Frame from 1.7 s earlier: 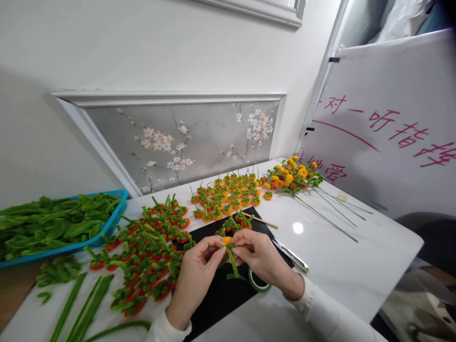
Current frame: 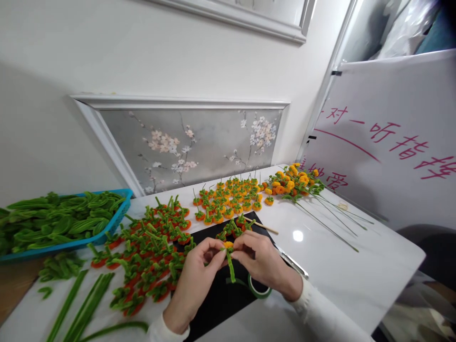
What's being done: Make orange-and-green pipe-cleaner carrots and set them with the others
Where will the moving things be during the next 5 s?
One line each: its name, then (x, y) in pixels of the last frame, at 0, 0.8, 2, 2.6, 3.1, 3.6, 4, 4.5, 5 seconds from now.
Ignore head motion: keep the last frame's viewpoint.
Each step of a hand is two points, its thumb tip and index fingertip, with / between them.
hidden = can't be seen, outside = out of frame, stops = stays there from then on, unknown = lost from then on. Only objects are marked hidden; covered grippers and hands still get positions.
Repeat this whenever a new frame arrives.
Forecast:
orange-and-green pipe-cleaner carrot: (229, 249) (230, 258) (231, 259) (232, 250) (232, 254) (228, 249) (229, 245) (230, 245) (230, 250)
left hand: (229, 249)/(227, 251) (234, 253)/(230, 256) (234, 255)/(231, 257) (231, 250)/(232, 252) (222, 237)/(227, 247) (225, 241)/(225, 248) (227, 244)/(225, 249) (226, 246)/(228, 236) (230, 247)/(232, 245)
right hand: (235, 252)/(235, 254) (237, 255)/(226, 253) (240, 257)/(232, 260) (241, 248)/(235, 255) (243, 241)/(238, 244) (237, 248)/(241, 259) (234, 262)/(235, 268) (242, 257)/(239, 263) (241, 254)/(236, 256)

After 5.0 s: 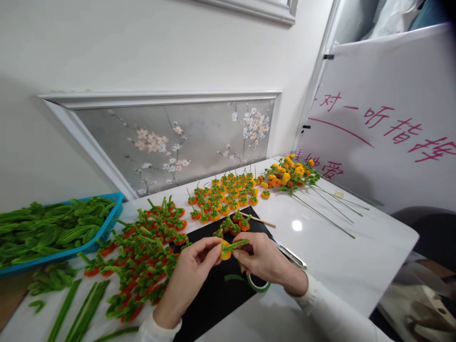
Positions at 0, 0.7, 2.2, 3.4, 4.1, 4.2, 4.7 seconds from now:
orange-and-green pipe-cleaner carrot: (225, 250) (229, 247) (227, 258) (230, 263) (226, 248) (227, 249) (226, 256)
left hand: (225, 247)/(227, 244) (229, 253)/(229, 254) (226, 255)/(224, 255) (233, 255)/(233, 260) (226, 248)/(223, 251) (226, 249)/(223, 251) (229, 252)/(225, 254)
right hand: (237, 253)/(232, 255) (233, 251)/(234, 253) (236, 248)/(232, 253) (240, 259)/(241, 268) (228, 256)/(236, 250) (227, 257)/(237, 249) (226, 258)/(229, 253)

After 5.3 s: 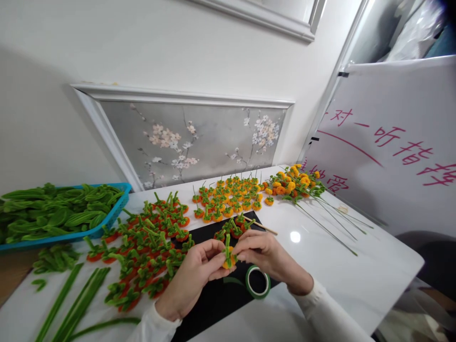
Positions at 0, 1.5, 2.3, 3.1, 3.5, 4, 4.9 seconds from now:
orange-and-green pipe-cleaner carrot: (229, 259) (228, 265) (230, 251) (228, 247) (230, 252) (227, 245) (233, 242)
left hand: (232, 254)/(229, 256) (233, 255)/(229, 260) (228, 254)/(231, 262) (229, 244)/(225, 245) (231, 248)/(228, 249) (225, 242)/(222, 237) (230, 254)/(232, 249)
right hand: (238, 254)/(233, 256) (236, 257)/(230, 267) (242, 253)/(236, 261) (234, 255)/(236, 257) (239, 250)/(236, 254) (238, 249)/(236, 253) (238, 246)/(240, 254)

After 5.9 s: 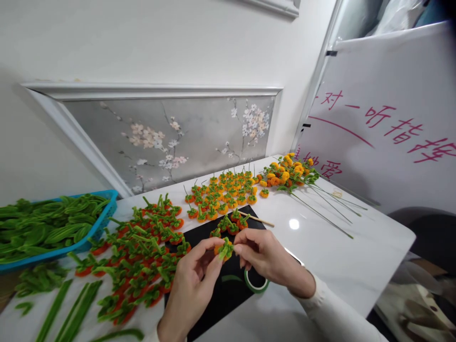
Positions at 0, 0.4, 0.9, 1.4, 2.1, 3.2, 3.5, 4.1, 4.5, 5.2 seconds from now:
orange-and-green pipe-cleaner carrot: (223, 250) (221, 253) (224, 255) (226, 267) (222, 259) (213, 240) (215, 248) (222, 251) (224, 249) (223, 258)
left hand: (222, 256)/(224, 243) (228, 257)/(227, 247) (226, 262)/(231, 245) (231, 272)/(239, 258) (223, 258)/(230, 249) (219, 248)/(212, 226) (218, 250)/(215, 229) (218, 252)/(217, 230) (220, 252)/(218, 241) (222, 259)/(216, 247)
right hand: (237, 247)/(236, 254) (237, 254)/(233, 260) (237, 250)/(233, 256) (233, 263)/(231, 273) (235, 257)/(223, 263) (223, 257)/(222, 264) (226, 252)/(221, 261) (222, 260)/(219, 238) (225, 255)/(220, 238) (222, 270)/(217, 249)

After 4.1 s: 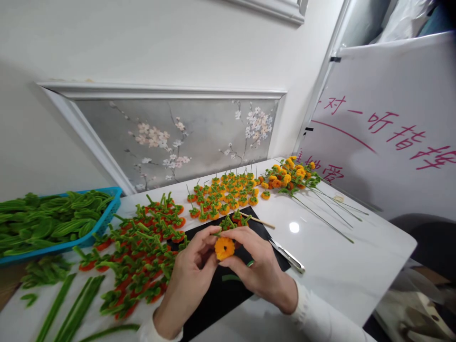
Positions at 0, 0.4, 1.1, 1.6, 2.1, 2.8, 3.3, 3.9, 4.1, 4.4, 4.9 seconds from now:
orange-and-green pipe-cleaner carrot: (224, 249) (227, 247) (225, 256) (233, 250) (233, 242) (232, 246) (227, 244) stops
left hand: (219, 251)/(219, 228) (223, 250)/(220, 239) (224, 257)/(218, 245) (227, 254)/(226, 247) (225, 251)/(223, 240) (221, 258)/(232, 252) (220, 253)/(224, 246) (222, 252)/(227, 246) (223, 251)/(226, 247) (223, 248)/(224, 244) (225, 251)/(228, 234)
right hand: (224, 258)/(222, 236) (227, 253)/(223, 236) (225, 267)/(220, 247) (225, 267)/(228, 234) (234, 246)/(232, 241) (233, 252)/(234, 248) (239, 245)/(236, 234) (235, 246)/(233, 242) (236, 246)/(233, 242) (237, 244)/(231, 240) (233, 252)/(228, 236)

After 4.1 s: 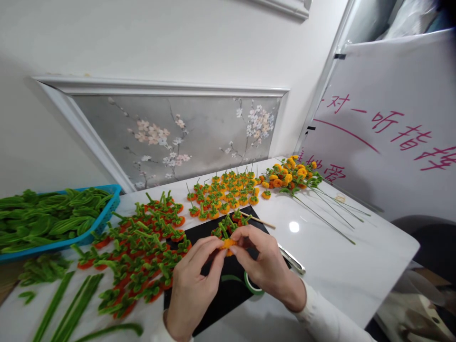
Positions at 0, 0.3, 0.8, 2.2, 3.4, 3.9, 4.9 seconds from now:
left hand: (222, 252)/(226, 248) (223, 248)/(224, 244) (225, 251)/(227, 234) (229, 255)/(222, 235) (228, 257)/(222, 228) (226, 255)/(223, 228) (227, 257)/(211, 224)
right hand: (236, 247)/(232, 243) (237, 245)/(231, 240) (233, 252)/(228, 236) (231, 255)/(223, 235) (238, 242)/(227, 250) (236, 244)/(233, 258) (233, 247)/(226, 258)

